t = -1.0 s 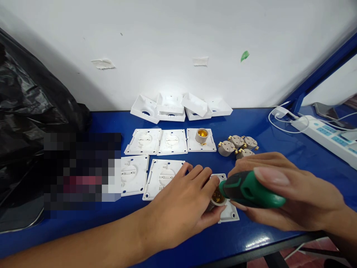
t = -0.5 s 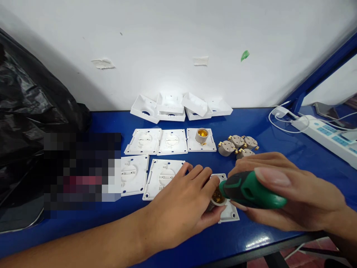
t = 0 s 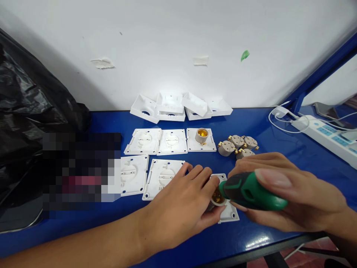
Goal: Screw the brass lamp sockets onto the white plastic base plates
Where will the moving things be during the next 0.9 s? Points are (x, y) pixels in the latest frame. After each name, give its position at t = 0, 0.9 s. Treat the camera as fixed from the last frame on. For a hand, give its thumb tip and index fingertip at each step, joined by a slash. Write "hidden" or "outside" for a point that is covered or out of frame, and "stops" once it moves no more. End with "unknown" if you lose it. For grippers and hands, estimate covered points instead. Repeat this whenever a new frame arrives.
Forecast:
right hand: (233, 212)/(253, 203) (236, 193)/(251, 203)

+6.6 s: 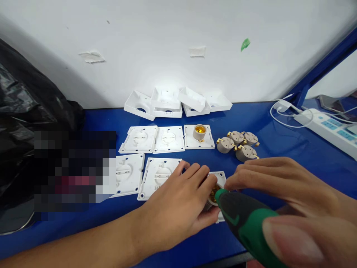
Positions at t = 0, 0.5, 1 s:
green and black screwdriver: (245, 220) (246, 216) (246, 213)
left hand: (217, 201)/(212, 192) (223, 204)/(212, 192) (224, 206)/(212, 191)

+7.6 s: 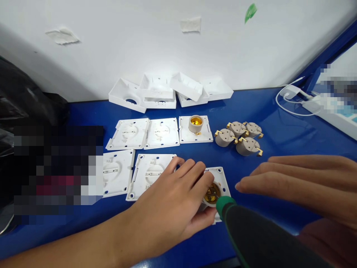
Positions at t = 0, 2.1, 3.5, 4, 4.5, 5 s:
green and black screwdriver: (254, 237) (259, 219) (247, 198) (243, 197) (238, 195) hidden
left hand: (212, 197)/(210, 187) (220, 210)/(207, 189) (218, 209)/(209, 196) (218, 207)/(211, 198) (218, 207)/(213, 196) (218, 206)/(207, 200)

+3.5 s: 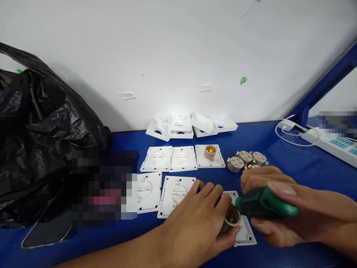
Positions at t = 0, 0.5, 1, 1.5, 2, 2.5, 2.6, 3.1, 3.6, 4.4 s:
green and black screwdriver: (259, 203) (256, 201) (253, 200) (243, 195) (237, 187) (237, 186) (237, 186) (236, 184) stops
left hand: (240, 229)/(229, 216) (240, 227)/(232, 218) (240, 227)/(234, 216) (240, 226)/(229, 221) (241, 229)/(232, 217) (241, 229)/(236, 209) (241, 229)/(236, 209) (241, 229)/(235, 210) (242, 228)/(237, 210) (243, 229)/(237, 207)

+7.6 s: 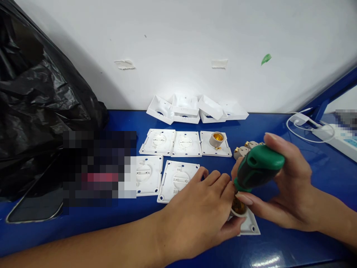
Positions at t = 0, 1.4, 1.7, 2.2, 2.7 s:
green and black screwdriver: (255, 169) (254, 169) (254, 167) (252, 168) (227, 176)
left hand: (246, 218)/(241, 200) (246, 218)/(239, 203) (247, 219)/(239, 203) (246, 219)/(238, 203) (245, 220)/(234, 210)
right hand: (237, 200)/(269, 142) (238, 200)/(266, 141) (237, 199)/(263, 141) (235, 197)/(260, 140) (227, 196)/(219, 188)

